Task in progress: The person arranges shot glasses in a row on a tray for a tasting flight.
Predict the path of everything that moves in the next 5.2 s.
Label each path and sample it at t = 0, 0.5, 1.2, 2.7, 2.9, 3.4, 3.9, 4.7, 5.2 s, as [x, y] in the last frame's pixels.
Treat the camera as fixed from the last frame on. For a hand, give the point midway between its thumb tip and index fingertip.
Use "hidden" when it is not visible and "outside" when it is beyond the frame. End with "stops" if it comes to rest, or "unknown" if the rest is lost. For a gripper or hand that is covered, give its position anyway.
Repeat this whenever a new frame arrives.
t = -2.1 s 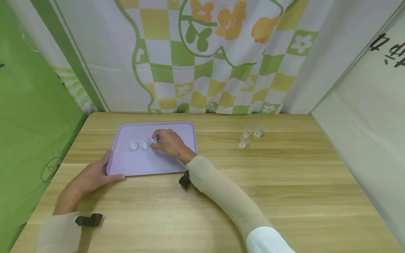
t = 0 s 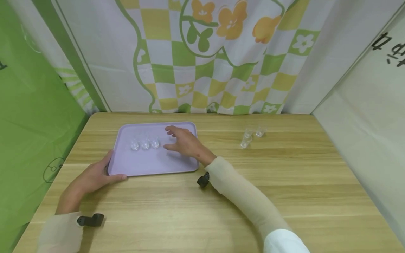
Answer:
right hand: [168, 138] [182, 138] [206, 136] [250, 135] [250, 135] [251, 138] [250, 140] stops

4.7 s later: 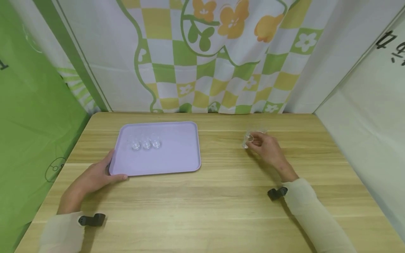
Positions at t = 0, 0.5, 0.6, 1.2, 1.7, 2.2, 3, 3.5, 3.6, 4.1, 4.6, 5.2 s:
clear shot glass: [247, 142] [247, 142] [246, 142] [236, 141] [223, 139] [211, 138] [191, 136] [179, 137] [177, 137] [172, 139] [167, 140] [166, 141]
right hand: [250, 139] [249, 140] [249, 140] [238, 137] [225, 135] [213, 134] [193, 133] [182, 134] [180, 134] [175, 137] [171, 137] [169, 138]

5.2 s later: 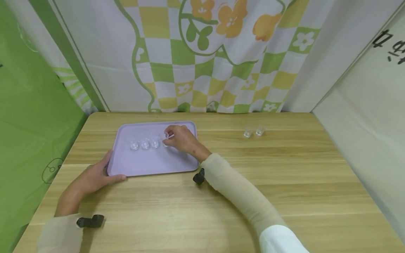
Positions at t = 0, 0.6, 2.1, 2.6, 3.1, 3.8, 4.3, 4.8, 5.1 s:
right hand: [168, 138] [168, 138] [175, 136] [182, 135] [193, 136] [216, 134] [235, 129] [247, 126] [250, 125]

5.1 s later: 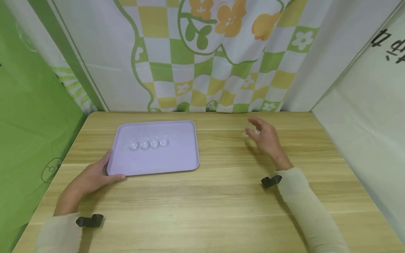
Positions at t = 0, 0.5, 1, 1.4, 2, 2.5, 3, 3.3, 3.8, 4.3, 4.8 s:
clear shot glass: [247, 131] [247, 131] [247, 131] [247, 131] [247, 131] [247, 132] [246, 131] [242, 131] [229, 132] [214, 132] [201, 132]
right hand: [249, 124] [250, 124] [250, 125] [250, 126] [250, 126] [250, 127] [249, 127] [245, 127] [231, 127] [215, 127] [201, 128]

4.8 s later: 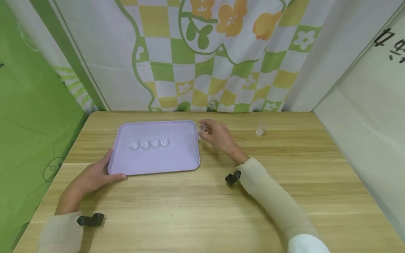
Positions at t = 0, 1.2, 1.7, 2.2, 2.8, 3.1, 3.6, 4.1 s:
clear shot glass: [201, 132] [176, 137] [174, 139] stops
right hand: [202, 128] [179, 136] [177, 137] [176, 137] [175, 137] [175, 137] [177, 137] [181, 136]

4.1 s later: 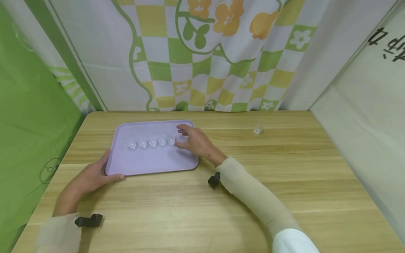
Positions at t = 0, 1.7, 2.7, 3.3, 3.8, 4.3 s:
right hand: [179, 136] [236, 130] [265, 120] [266, 123] [263, 125] [263, 126]

